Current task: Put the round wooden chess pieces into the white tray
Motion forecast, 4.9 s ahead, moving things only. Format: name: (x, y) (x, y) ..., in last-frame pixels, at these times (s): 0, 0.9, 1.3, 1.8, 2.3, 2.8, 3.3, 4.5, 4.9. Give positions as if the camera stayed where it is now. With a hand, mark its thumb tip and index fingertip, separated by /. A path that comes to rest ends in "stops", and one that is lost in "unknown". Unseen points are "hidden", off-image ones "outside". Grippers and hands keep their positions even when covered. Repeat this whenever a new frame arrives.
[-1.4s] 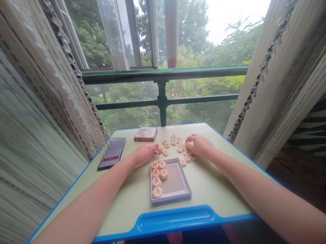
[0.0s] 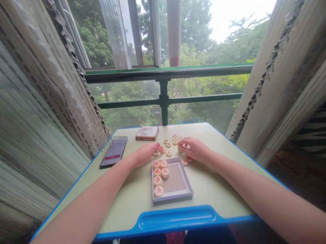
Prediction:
round wooden chess piece, red character: hidden (177, 167) (177, 171) (176, 175) (174, 182) (168, 181) (167, 182) stops
left hand: (160, 143)/(165, 152) (161, 144)/(163, 150) (161, 144)/(163, 151) (161, 145)/(163, 151) (161, 144)/(163, 152) (161, 145)/(163, 151) (162, 146)/(162, 152) (163, 148)/(163, 153) (161, 148)/(158, 155)
right hand: (179, 147)/(177, 147) (175, 170)/(175, 167) (177, 170)/(176, 169) (183, 178)/(177, 174) (181, 183)/(176, 180) (174, 182)/(174, 178) (173, 183)/(173, 179) (173, 173)/(172, 177) (174, 172)/(173, 175)

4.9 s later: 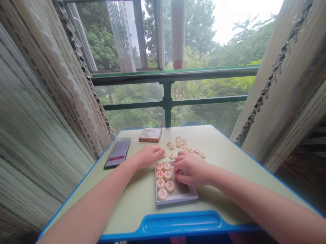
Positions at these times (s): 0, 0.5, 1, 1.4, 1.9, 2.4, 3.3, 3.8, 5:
round wooden chess piece, red character: (164, 155) (163, 154) (165, 154) (168, 155) (170, 157) (171, 157) (172, 159) (173, 169) (169, 184)
left hand: (165, 151)/(162, 157) (164, 156)/(163, 154) (164, 155)/(165, 152) (166, 158)/(168, 155) (169, 159)/(169, 157) (170, 159)/(170, 159) (172, 161)/(172, 159) (167, 156)/(168, 157) (165, 156)/(165, 158)
right hand: (178, 175)/(177, 178) (178, 173)/(177, 177) (176, 162)/(177, 166) (174, 161)/(174, 161) (174, 161)/(175, 161) (174, 160)/(175, 160) (175, 161)/(174, 158) (176, 172)/(175, 169) (174, 188)/(174, 182)

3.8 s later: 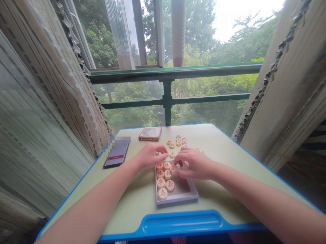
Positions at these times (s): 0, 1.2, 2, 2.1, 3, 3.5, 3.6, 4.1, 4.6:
round wooden chess piece, red character: (174, 168) (170, 183) stops
round wooden chess piece, red character: hidden hidden hidden hidden hidden (182, 153) (181, 152) (180, 158) (180, 164)
left hand: (167, 155)/(168, 156) (166, 154)/(166, 156) (160, 154)/(166, 155) (157, 154)/(165, 155) (162, 154)/(164, 155) (162, 154)/(164, 155) (162, 154)/(165, 155) (161, 155)/(165, 156) (158, 159)/(169, 165)
right hand: (177, 171)/(176, 168) (174, 187)/(175, 181) (188, 148)/(192, 145) (189, 152)/(190, 148) (186, 157)/(182, 155) (183, 154)/(183, 153) (182, 154)/(182, 152) (180, 161)/(181, 158) (181, 166)/(181, 163)

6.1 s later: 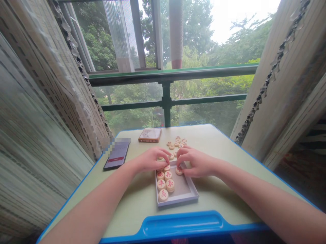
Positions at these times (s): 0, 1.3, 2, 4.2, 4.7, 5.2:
round wooden chess piece, red character: (179, 171) (178, 165) stops
left hand: (165, 164)/(171, 167) (166, 162)/(168, 162) (168, 163)/(167, 163) (167, 162)/(164, 163) stops

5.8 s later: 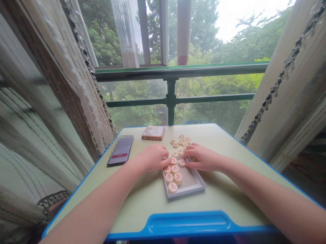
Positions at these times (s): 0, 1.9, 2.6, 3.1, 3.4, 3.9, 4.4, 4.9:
round wooden chess piece, red character: (182, 163) (181, 163) (185, 169) (186, 181) (186, 185) (184, 187) (182, 187) (181, 187)
left hand: (172, 160)/(166, 162) (169, 158)/(166, 161) (165, 157)/(167, 161) (165, 156)/(167, 161) (165, 156)/(167, 161) (165, 156)/(167, 160) (165, 156)/(167, 161) (161, 153)/(168, 156)
right hand: (186, 164)/(185, 163) (184, 163)/(184, 162) (186, 172)/(188, 168) (191, 180)/(187, 177) (191, 184)/(187, 180) (191, 187)/(183, 177) (189, 190)/(183, 176) (191, 183)/(188, 174)

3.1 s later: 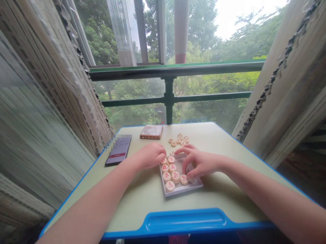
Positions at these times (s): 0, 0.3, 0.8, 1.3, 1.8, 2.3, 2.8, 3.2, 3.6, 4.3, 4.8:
round wooden chess piece, red character: (184, 179) (183, 183) (181, 185) (180, 185) stops
round wooden chess piece, black character: hidden hidden hidden hidden hidden (159, 147) (172, 149) (177, 150) (179, 150) (197, 142) (197, 144)
left hand: (162, 155)/(165, 159) (163, 155)/(165, 159) (163, 154)/(165, 159) (163, 154)/(165, 159) (159, 151)/(166, 154) (162, 149)/(165, 143) (172, 153)/(176, 135) (178, 156)/(182, 140) (176, 153)/(177, 149) (167, 145)/(165, 152) (170, 147)/(169, 156)
right hand: (189, 178)/(185, 175) (189, 182)/(184, 178) (188, 185)/(181, 175) (186, 188)/(180, 175) (188, 182)/(185, 172) (183, 168)/(184, 167) (178, 152)/(179, 155) (181, 153)/(181, 158) (182, 152)/(182, 157) (199, 141)/(200, 144) (198, 140)/(199, 145)

